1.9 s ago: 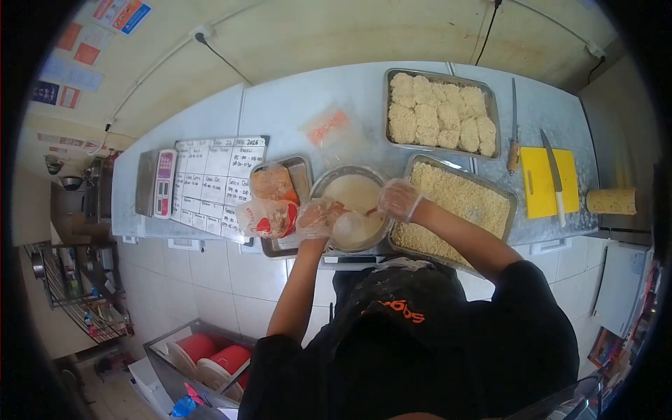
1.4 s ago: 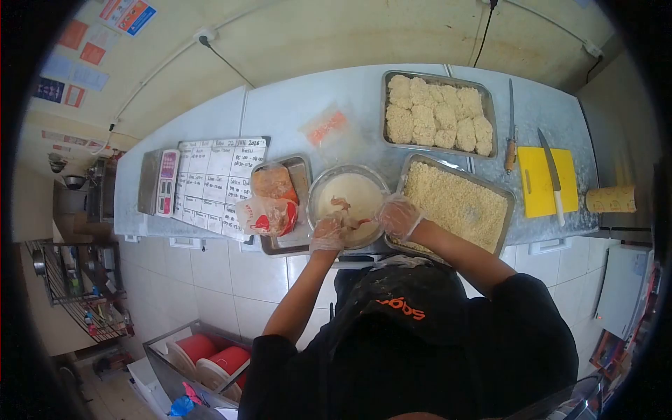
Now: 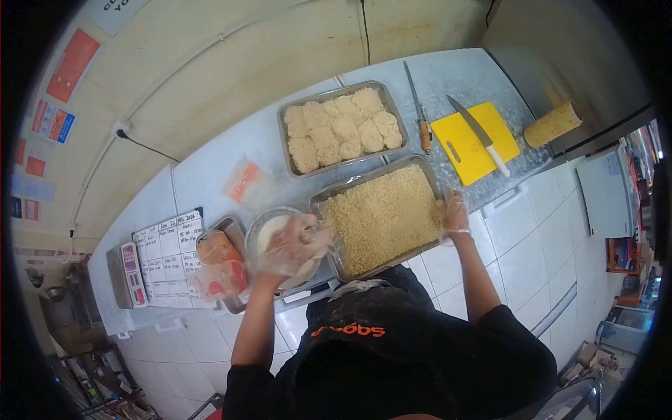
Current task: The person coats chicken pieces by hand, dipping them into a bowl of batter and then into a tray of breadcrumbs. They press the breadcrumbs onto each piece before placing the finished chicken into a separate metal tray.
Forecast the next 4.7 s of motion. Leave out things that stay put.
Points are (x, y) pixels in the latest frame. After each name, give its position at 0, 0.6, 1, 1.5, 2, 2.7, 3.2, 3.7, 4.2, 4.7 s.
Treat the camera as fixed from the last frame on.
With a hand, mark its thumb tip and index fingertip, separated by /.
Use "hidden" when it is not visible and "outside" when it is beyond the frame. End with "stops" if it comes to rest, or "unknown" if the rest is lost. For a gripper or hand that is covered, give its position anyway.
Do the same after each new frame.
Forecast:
clear plastic bag with red print: (218, 281) (218, 281) (217, 280) (232, 275) (241, 285) (243, 284) (236, 278) (241, 278) (237, 285) (237, 288)
chicken piece: (312, 233) (354, 229) (358, 224) (362, 217) (365, 212) (363, 215) (361, 217) (369, 214) (378, 211) (386, 208)
left hand: (331, 245)/(311, 220) (260, 260)/(252, 249) (198, 280)/(195, 273) (231, 282)/(229, 276) (239, 278)/(236, 276) (251, 283)/(246, 281) (238, 273)/(232, 268) (240, 276)/(234, 269) (235, 289)/(226, 280) (213, 285)/(208, 283)
right hand: (440, 202)/(447, 187) (384, 230)/(379, 209) (392, 208)/(381, 194) (351, 247)/(340, 217) (363, 227)/(357, 206) (379, 248)/(368, 244) (387, 222)/(394, 203) (336, 235)/(341, 200) (358, 224)/(361, 193) (373, 207)/(377, 210)

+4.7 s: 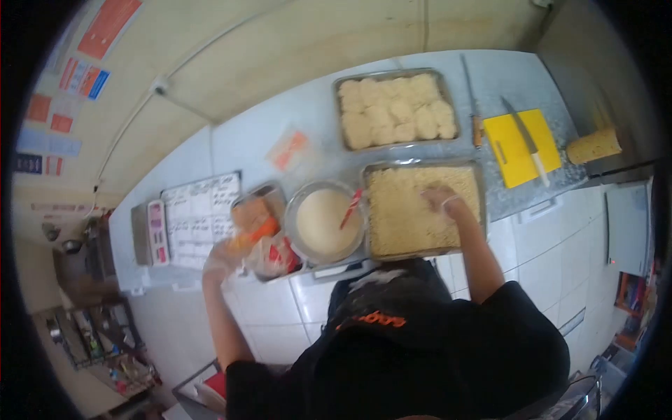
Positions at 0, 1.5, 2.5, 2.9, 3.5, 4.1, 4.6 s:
red-handled spoon: (351, 208) (351, 208) (346, 208) (351, 228) (347, 233) stops
chicken piece: (432, 196) (401, 82) hidden hidden hidden hidden hidden
chicken piece: (237, 247) (295, 236) (320, 236) (318, 232) (324, 233) (322, 239) (320, 234)
left hand: (248, 252)/(242, 249) (303, 237)/(301, 238) (315, 234)/(314, 232) (325, 249)/(319, 233) (321, 235)/(316, 227) (327, 237)/(313, 226) (316, 232)/(307, 229)
right hand: (421, 193)/(423, 197) (397, 84)/(391, 77) (356, 205)/(360, 204) (356, 228)/(353, 228) (357, 236)/(361, 236) (351, 230)/(355, 230) (358, 237)/(361, 234)

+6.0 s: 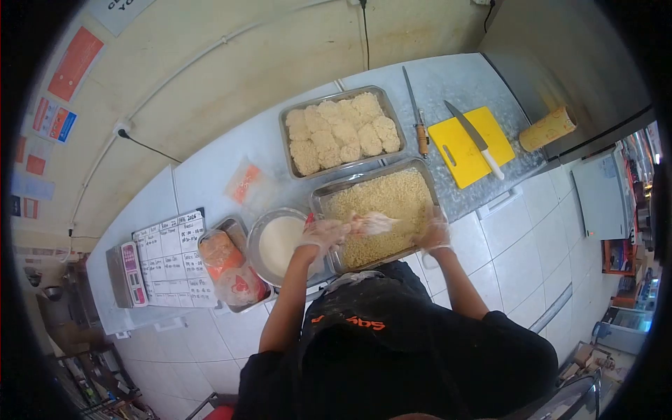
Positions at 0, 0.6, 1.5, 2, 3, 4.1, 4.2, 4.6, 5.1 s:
clear plastic bag with red print: (240, 286) (240, 286) (250, 285) (242, 281) (225, 267) (240, 291) stops
chicken piece: (372, 224) hidden hidden (360, 229) hidden hidden hidden (376, 216) (380, 180)
chicken piece: hidden hidden hidden hidden (190, 276) (239, 271) (252, 274) (276, 266) (272, 270)
left hand: (346, 229)/(344, 220) (213, 286)/(211, 281) (254, 274)/(248, 267) (242, 279)/(238, 272) (187, 276)/(187, 275) (240, 270)/(233, 265) (243, 266)/(240, 262) (278, 266)/(272, 257) (276, 274)/(269, 267)
right hand: (415, 233)/(426, 206) (397, 202)/(390, 184) (359, 228)/(352, 202) (371, 241)/(359, 221) (387, 222)/(388, 208) (384, 203)/(392, 192) (390, 206)/(399, 203) (366, 218)/(377, 207) (386, 188)/(382, 170)

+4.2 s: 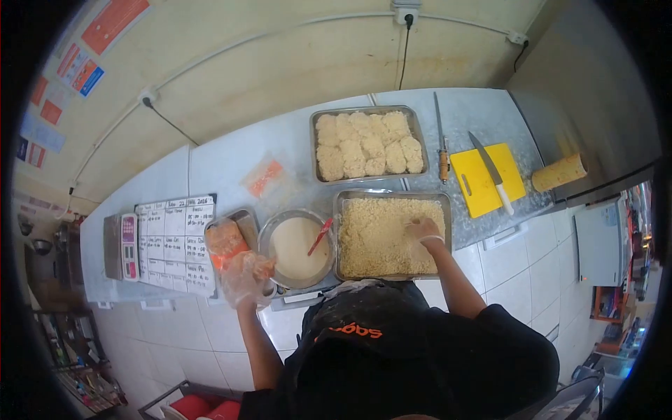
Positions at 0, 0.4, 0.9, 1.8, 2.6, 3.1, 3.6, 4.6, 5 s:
red-handled spoon: (320, 236) (320, 236) (320, 236) (317, 243) (318, 240) (310, 248) (329, 252) (330, 248) (330, 247)
chicken piece: hidden (391, 231) (405, 197) hidden hidden hidden hidden hidden hidden
chicken piece: (262, 269) (289, 265) (284, 268) (278, 252) (278, 249) (288, 254) (290, 258) (398, 241) (387, 235)
left hand: (255, 259)/(251, 255) (291, 265)/(286, 255) (287, 273)/(281, 264) (277, 253)/(271, 250) (280, 249)/(274, 248) (298, 262)/(296, 257) (277, 253)/(269, 253) (378, 241)/(367, 236) (311, 248)/(304, 243)
right hand: (405, 224)/(414, 223) (382, 232)/(393, 223) (409, 206)/(408, 188) (325, 233)/(326, 228) (327, 231)/(329, 230) (324, 249)/(319, 244) (345, 253)/(342, 243) (440, 246)/(449, 233) (414, 249)/(415, 228)

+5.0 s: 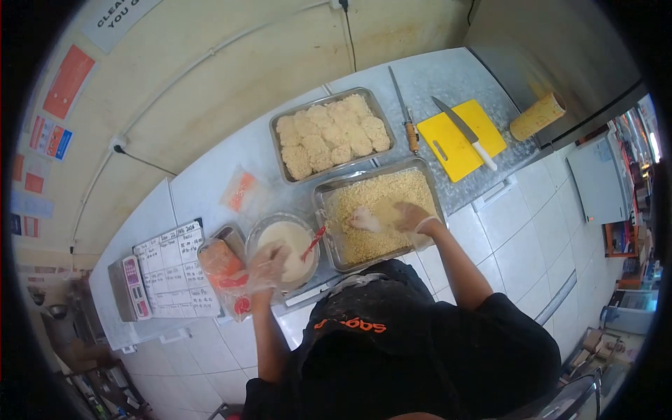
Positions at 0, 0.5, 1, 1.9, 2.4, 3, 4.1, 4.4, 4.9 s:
left hand: (287, 249)/(282, 246) (241, 278)/(220, 274) (253, 280)/(226, 274) stops
right hand: (395, 228)/(392, 206) (388, 209)/(380, 195) (347, 238)/(338, 209) (366, 242)/(363, 220) (375, 256)/(364, 252) (391, 219)/(392, 204) (367, 220)/(364, 195) (393, 206)/(399, 209) (376, 216)/(381, 204)

